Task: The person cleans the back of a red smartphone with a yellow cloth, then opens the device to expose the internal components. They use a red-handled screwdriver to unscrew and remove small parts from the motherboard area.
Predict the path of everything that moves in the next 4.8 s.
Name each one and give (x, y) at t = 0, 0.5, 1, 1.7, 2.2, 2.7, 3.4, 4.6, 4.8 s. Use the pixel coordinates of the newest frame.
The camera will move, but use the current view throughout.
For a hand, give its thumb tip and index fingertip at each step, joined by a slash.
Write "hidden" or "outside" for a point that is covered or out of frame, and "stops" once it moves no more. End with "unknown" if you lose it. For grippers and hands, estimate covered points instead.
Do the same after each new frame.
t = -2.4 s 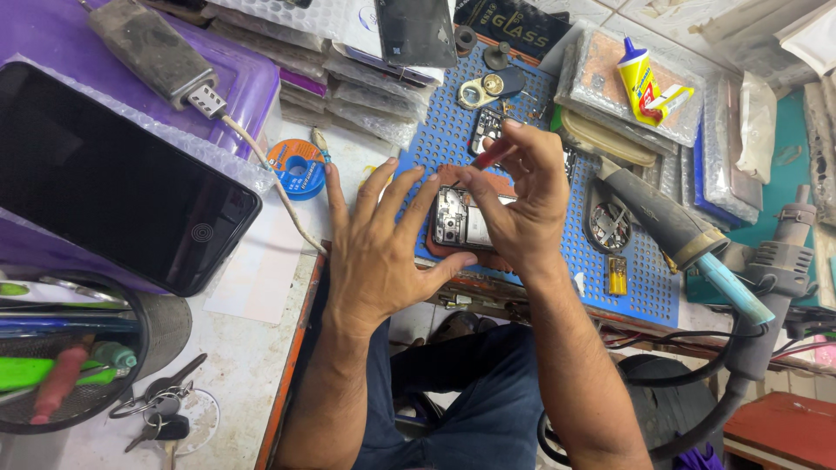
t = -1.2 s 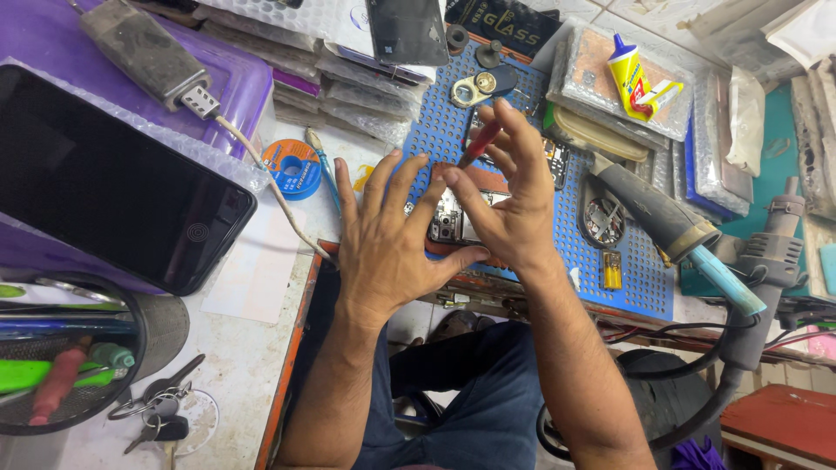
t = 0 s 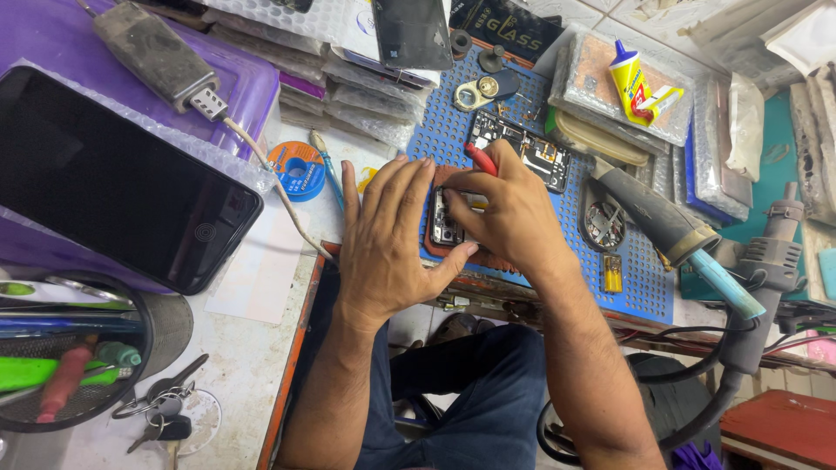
red-handled screwdriver: (478, 159) (459, 143) (494, 131) (439, 168) (438, 168) (476, 148) (562, 171) (544, 181) (544, 183)
left hand: (473, 250)/(426, 160) (471, 249)/(426, 161) (450, 241)/(414, 163) (371, 215)/(362, 162) (372, 215)/(365, 161) (380, 214)/(368, 160) (473, 251)/(446, 168) stops
right hand: (450, 199)/(453, 181) (450, 196)/(449, 183) (459, 187)/(465, 170) (426, 210)/(420, 196) (427, 217)/(419, 200) (479, 197)/(442, 179) (547, 186)/(612, 148) (530, 202)/(580, 157) (550, 188)/(583, 154)

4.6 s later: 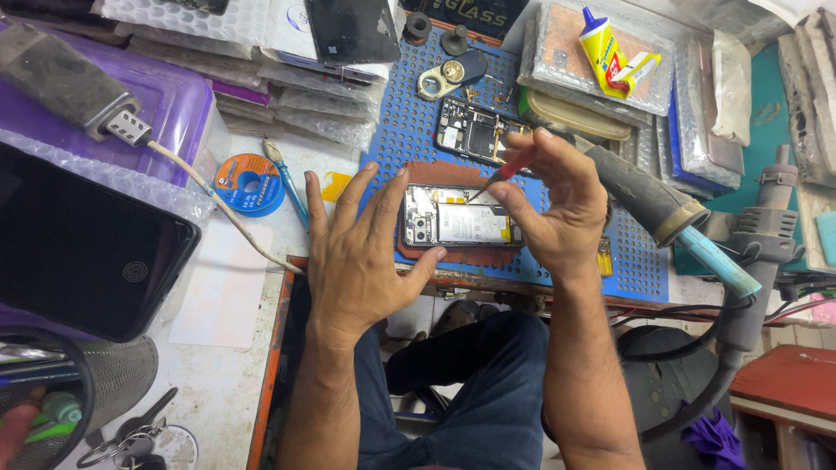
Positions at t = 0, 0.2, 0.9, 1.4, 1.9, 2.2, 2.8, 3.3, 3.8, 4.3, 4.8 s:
red-handled screwdriver: (507, 171) (508, 173) (512, 167) (514, 173) (522, 176) (520, 176) (527, 169) (539, 172) (551, 180) (551, 179) (538, 187)
left hand: (443, 252)/(401, 171) (443, 250)/(402, 171) (498, 248)/(477, 197) (501, 247)/(478, 203) (497, 247)/(477, 205) (495, 245)/(474, 207) (493, 245)/(473, 205) (481, 225)/(473, 212) stops
right hand: (497, 194)/(540, 143) (516, 177)/(545, 140) (494, 188)/(538, 141) (508, 179)/(541, 126) (497, 183)/(552, 129) (493, 190)/(546, 140) (522, 183)/(572, 135) (538, 187)/(592, 136) (542, 190)/(601, 150) (544, 191)/(602, 152) (508, 191)/(560, 169)

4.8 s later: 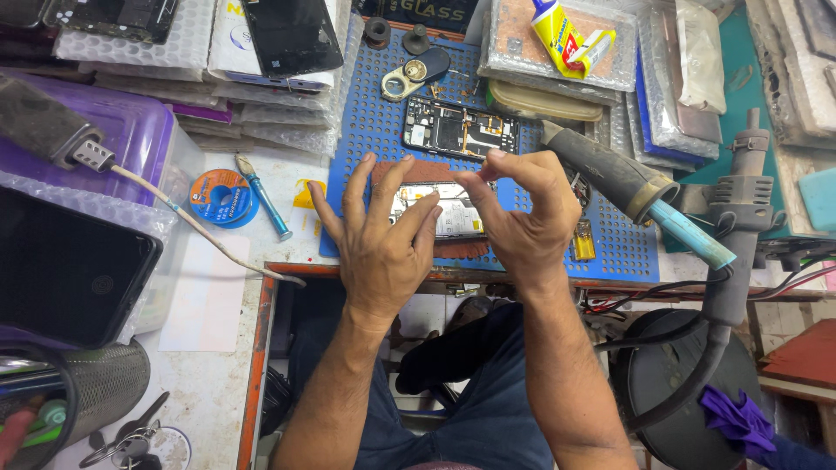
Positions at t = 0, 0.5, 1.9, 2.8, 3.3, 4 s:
red-handled screwdriver: (486, 172) (478, 158) (483, 165) (489, 164) (524, 158) (527, 162)
right hand: (461, 180)/(499, 152) (461, 178)/(496, 125) (483, 164)/(502, 131) (476, 174)/(515, 129) (513, 166)/(580, 121) (515, 169)/(574, 130)

